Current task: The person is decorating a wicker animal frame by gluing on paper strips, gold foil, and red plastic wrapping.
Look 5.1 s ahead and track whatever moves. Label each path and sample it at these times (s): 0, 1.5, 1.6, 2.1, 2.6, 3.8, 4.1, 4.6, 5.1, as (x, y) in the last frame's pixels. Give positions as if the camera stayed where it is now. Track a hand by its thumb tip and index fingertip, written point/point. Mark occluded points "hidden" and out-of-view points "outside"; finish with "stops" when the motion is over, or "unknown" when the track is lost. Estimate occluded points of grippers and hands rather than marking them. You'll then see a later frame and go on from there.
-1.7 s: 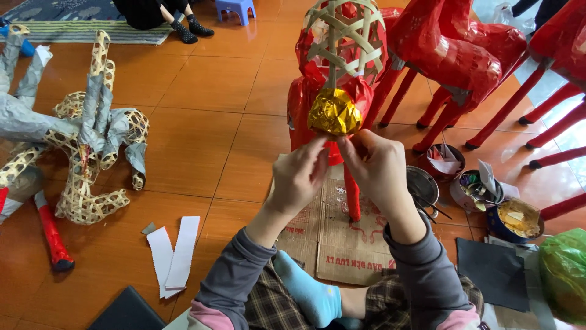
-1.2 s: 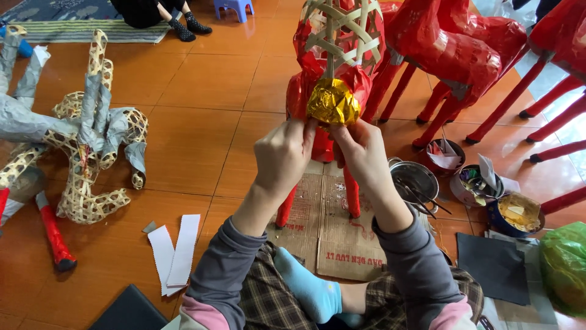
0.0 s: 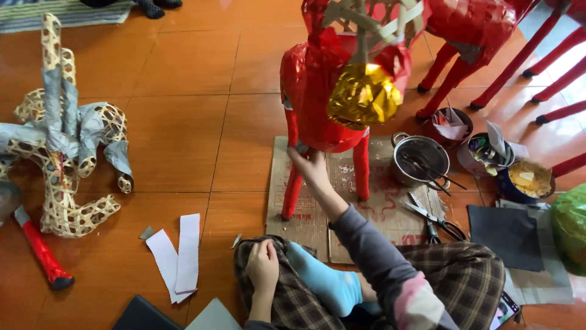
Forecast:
red paper-covered wicker horse: (330, 92) (274, 140) (275, 141) (271, 145) stops
red paper strip with white back: (188, 252) (188, 252) (188, 252) (188, 252) (181, 251) (299, 271) (346, 263) (344, 266) (350, 265)
black-handled scissors: (434, 218) (434, 218) (434, 218) (434, 218) (434, 218) (434, 218) (434, 218) (433, 221) (406, 215)
left hand: (268, 244)/(270, 242) (284, 245)/(275, 239) (282, 249)/(275, 245) (192, 298)/(191, 299) (175, 298)/(170, 293) (338, 288)/(336, 278) (332, 230)/(346, 231) (340, 227)/(353, 232) (350, 231)/(346, 226)
right hand: (291, 150)/(295, 144) (344, 236)/(337, 218) (358, 239)/(353, 222) (351, 259)/(345, 244) (341, 265)/(339, 253) (332, 271)/(327, 270) (369, 287)/(364, 277) (429, 224)/(424, 209) (405, 233)/(405, 214)

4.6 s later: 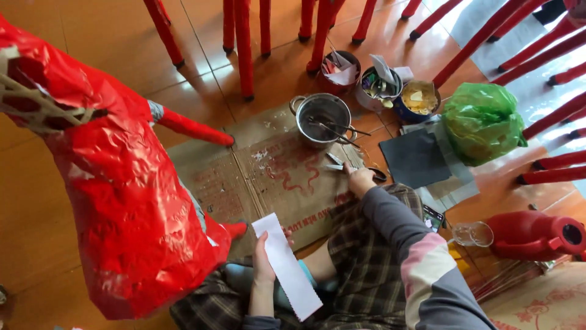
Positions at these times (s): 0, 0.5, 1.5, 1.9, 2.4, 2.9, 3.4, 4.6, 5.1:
red paper strip with white back: (287, 266) (292, 267) (285, 248) (274, 243) (278, 237) (287, 251) (288, 253) (277, 280) (268, 288)
black-handled scissors: (357, 170) (332, 175) (313, 200) (339, 257) (334, 267) (333, 265) (329, 262) (327, 293) (326, 285)
left hand: (268, 230)/(283, 227) (278, 232)/(272, 227) (271, 222)/(255, 201) (268, 225)/(261, 204) (274, 228)/(266, 207) (289, 241)/(292, 221) (289, 242)/(290, 223) (277, 252)/(288, 256) (270, 256)/(286, 259)
right hand: (353, 176)/(345, 163) (336, 195)/(330, 176) (311, 199)/(314, 197) (369, 281)/(321, 257) (353, 290)/(320, 263) (354, 287)/(320, 276) (344, 287)/(319, 271) (340, 324)/(311, 291) (341, 310)/(312, 285)

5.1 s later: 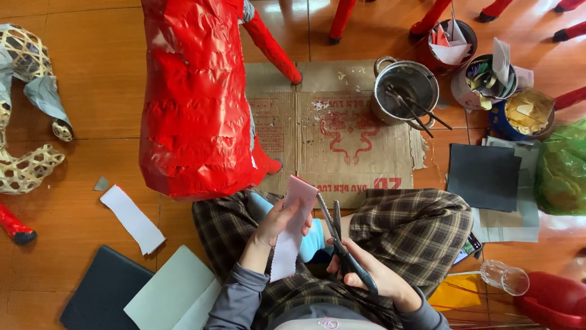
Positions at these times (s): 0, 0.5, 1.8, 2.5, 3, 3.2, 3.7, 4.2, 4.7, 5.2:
red paper strip with white back: (292, 225) (305, 188) (310, 204) (338, 157) (340, 153) (327, 150) stops
black-handled scissors: (341, 249) (339, 255) (344, 241) (390, 157) stops
thin glue brush: (412, 115) (412, 115) (412, 115) (412, 115) (412, 115) (406, 98) (391, 108) (343, 135) (348, 147) (338, 176)
left hand: (299, 200)/(311, 210) (310, 201)/(300, 176) (301, 204)/(313, 186) (336, 180)/(327, 148) (321, 172)/(319, 170) (312, 170)/(310, 168) (307, 171)/(306, 169) (312, 173)/(308, 171) (308, 175)/(313, 169) (306, 178)/(313, 172)
right hand: (349, 277)/(327, 244) (349, 286)/(321, 245) (356, 256)/(327, 236) (331, 162)/(328, 156) (387, 105)/(388, 101) (415, 123)/(411, 106) (403, 131)/(396, 121) (361, 152)/(352, 145) (372, 154)/(363, 152) (364, 169)/(354, 173)

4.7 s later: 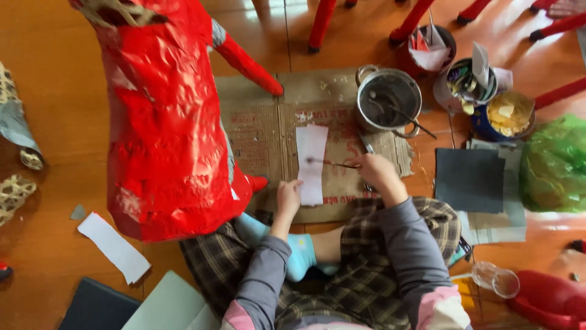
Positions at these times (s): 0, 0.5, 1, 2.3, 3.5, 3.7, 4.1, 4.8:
red paper-covered wicker horse: (167, 115) (167, 115) (167, 115) (167, 115) (167, 115) (167, 115) (167, 115) (182, 135)
red paper strip with white back: (311, 165) (310, 164) (309, 166) (307, 167) (309, 168) (310, 167) (312, 165) (314, 189)
thin glue brush: (333, 163) (325, 194) (335, 199) (333, 160) (313, 144) (335, 129) (398, 120) (398, 120)
left hand: (295, 189)/(300, 183) (293, 192)/(301, 185) (294, 196)/(300, 187) (318, 224)/(309, 200) (319, 224)/(311, 201) (318, 222)/(311, 202) (312, 198)/(311, 197) (309, 196)/(308, 194)
right hand: (359, 168)/(350, 165) (352, 183)/(342, 187) (358, 188)/(349, 190) (360, 165)/(352, 163) (328, 156)/(324, 147) (337, 147)/(338, 136) (361, 140)/(352, 133) (248, 215)/(255, 203)

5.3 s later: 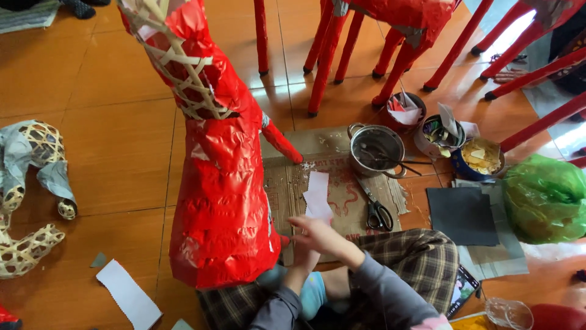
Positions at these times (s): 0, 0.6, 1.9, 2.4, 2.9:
red paper strip with white back: (317, 215) (338, 234) (219, 122) stops
left hand: (320, 231)/(321, 227) (323, 258)/(323, 253) (163, 97)/(176, 110) (169, 95)/(183, 108) (171, 99)/(176, 95)
right hand: (296, 237)/(289, 221) (331, 210)/(329, 205) (261, 95)/(262, 96) (250, 94)/(254, 79) (250, 93)/(247, 74)

